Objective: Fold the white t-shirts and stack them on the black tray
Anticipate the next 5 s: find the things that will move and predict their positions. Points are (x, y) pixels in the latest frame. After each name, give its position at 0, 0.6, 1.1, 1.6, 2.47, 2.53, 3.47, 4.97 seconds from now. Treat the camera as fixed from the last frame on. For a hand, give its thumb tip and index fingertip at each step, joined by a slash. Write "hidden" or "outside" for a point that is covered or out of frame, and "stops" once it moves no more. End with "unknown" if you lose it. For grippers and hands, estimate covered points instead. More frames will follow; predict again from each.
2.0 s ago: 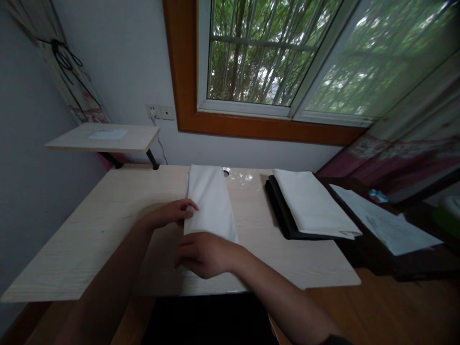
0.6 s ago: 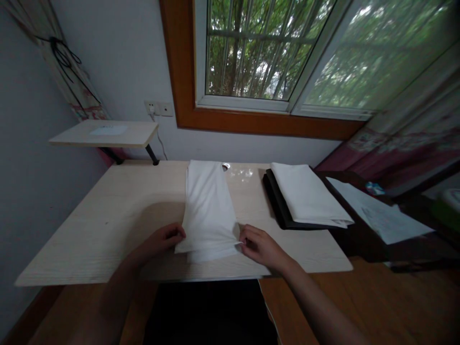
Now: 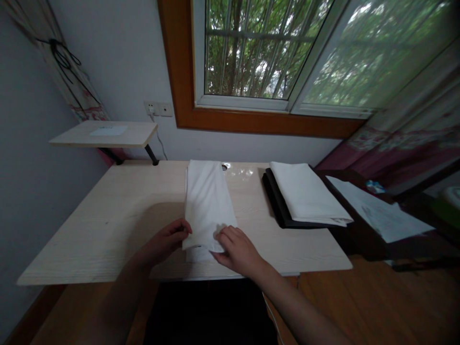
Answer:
white t-shirt: (208, 212) (213, 212) (215, 212) (215, 211) (214, 213) (214, 213) (207, 222) (208, 215)
left hand: (188, 236)/(187, 234) (189, 250)/(189, 251) (194, 251)/(195, 253) (188, 260)/(201, 253) (195, 243)/(196, 248) (194, 237)/(195, 241) unknown
right hand: (215, 254)/(216, 242) (252, 243)/(247, 241) (255, 247)/(251, 243) (255, 249)/(247, 244) (240, 228)/(242, 233) (238, 225)/(239, 229) (231, 253)/(240, 260) (183, 229)/(183, 229)

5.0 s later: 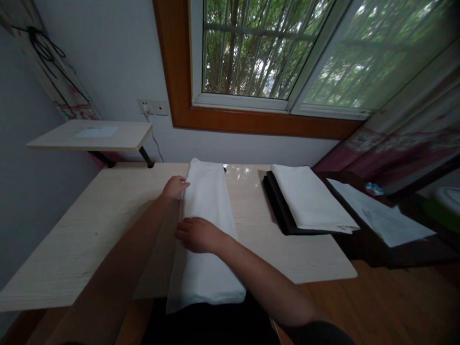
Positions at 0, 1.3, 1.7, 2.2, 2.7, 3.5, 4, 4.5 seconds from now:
white t-shirt: (208, 222) (205, 225) (205, 222) (204, 230) (202, 234) (204, 237) (204, 235) (206, 233)
left hand: (189, 184)/(186, 182) (178, 182)/(180, 177) (191, 191)/(193, 182) (189, 195)/(192, 185) (187, 216)/(191, 204) (196, 197)/(199, 187) (194, 197)/(195, 185) (194, 197)/(194, 185)
right hand: (182, 240)/(181, 239) (179, 248)/(167, 245) (189, 238)/(179, 235) (208, 218)/(207, 205) (208, 251)/(207, 231) (206, 213)/(205, 199) (206, 203)/(202, 192) (215, 184)/(216, 175)

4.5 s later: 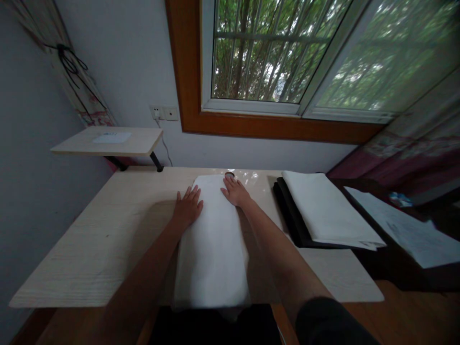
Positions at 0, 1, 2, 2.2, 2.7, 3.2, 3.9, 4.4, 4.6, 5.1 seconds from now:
left hand: (201, 202)/(202, 189) (216, 198)/(219, 188) (207, 188)/(206, 178) (207, 187)/(206, 178) (207, 187)/(205, 177) (207, 187)/(205, 177) (206, 187)/(204, 177) (202, 186)/(203, 177) (203, 201)/(207, 193) (198, 212)/(198, 200)
right hand: (223, 189)/(224, 180) (228, 206)/(225, 197) (214, 194)/(213, 184) (217, 189)/(219, 179) (230, 187)/(230, 179) (229, 194)/(230, 185) (230, 226)/(226, 212) (230, 230)/(225, 216) (229, 230)/(225, 215) (227, 223)/(224, 209)

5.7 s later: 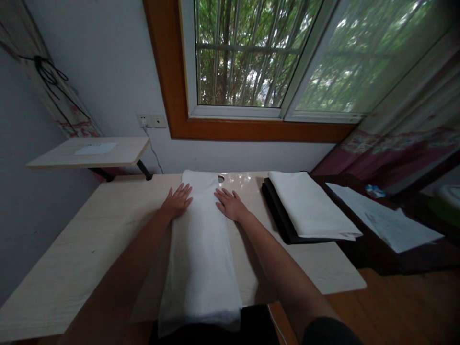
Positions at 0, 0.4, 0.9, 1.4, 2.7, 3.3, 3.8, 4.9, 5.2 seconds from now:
white t-shirt: (201, 241) (199, 242) (200, 244) (199, 244) (200, 229) stops
left hand: (191, 199)/(191, 189) (186, 198)/(187, 188) (196, 217)/(198, 205) (184, 223)/(184, 210) (193, 216)/(196, 204) (184, 228)/(185, 213) (173, 239)/(175, 223) (173, 264)/(178, 244) (159, 273)/(171, 267)
right hand: (217, 204)/(214, 194) (220, 205)/(217, 195) (210, 210)/(210, 199) (212, 219)/(214, 206) (211, 212)/(211, 200) (199, 217)/(202, 204) (221, 225)/(222, 212) (223, 262)/(222, 237) (236, 256)/(228, 249)

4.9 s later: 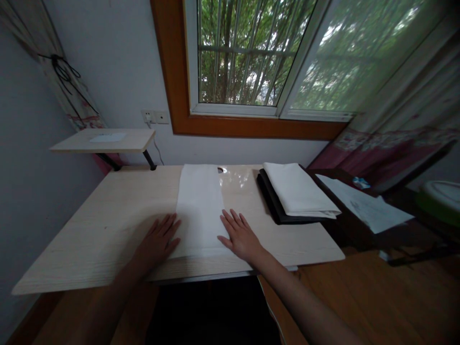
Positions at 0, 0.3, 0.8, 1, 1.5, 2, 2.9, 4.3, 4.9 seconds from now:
white t-shirt: (199, 212) (200, 212) (200, 212) (200, 211) (199, 211) (201, 212) (200, 209) (201, 215) (202, 221)
left hand: (177, 240)/(181, 223) (165, 245)/(175, 241) (167, 245)/(177, 242) (168, 248)/(179, 236) (163, 246)/(177, 242) (168, 250)/(171, 252) (179, 196)/(178, 194) (189, 217)/(189, 204) (179, 216)/(171, 202)
right hand: (221, 238)/(220, 218) (232, 233)/(225, 227) (229, 246)/(224, 239) (229, 253)/(224, 242) (230, 246)/(226, 243) (239, 243)/(238, 248) unknown

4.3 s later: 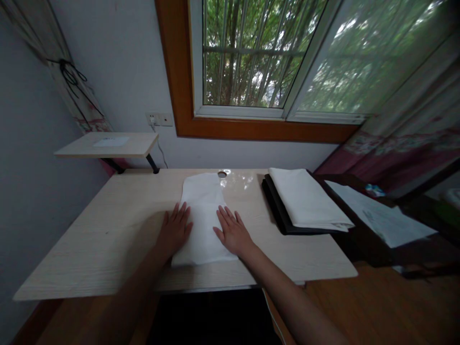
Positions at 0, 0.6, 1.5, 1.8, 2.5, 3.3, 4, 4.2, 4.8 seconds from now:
white t-shirt: (203, 221) (204, 228) (205, 227) (204, 227) (205, 236) (207, 225) (206, 219) stops
left hand: (191, 224)/(192, 209) (181, 222)/(173, 207) (178, 224)/(182, 210) (183, 224)/(179, 207) (182, 221)/(182, 208) (191, 193)/(186, 184) (186, 187)/(184, 182) (187, 186)/(185, 181) (187, 183)/(183, 175)
right hand: (216, 229)/(216, 212) (227, 225)/(230, 208) (225, 217)/(224, 213) (223, 216)/(224, 205) (225, 218)/(221, 207) (223, 191)/(225, 182) (222, 186)/(225, 178) (222, 185)/(225, 178) (224, 182)/(229, 174)

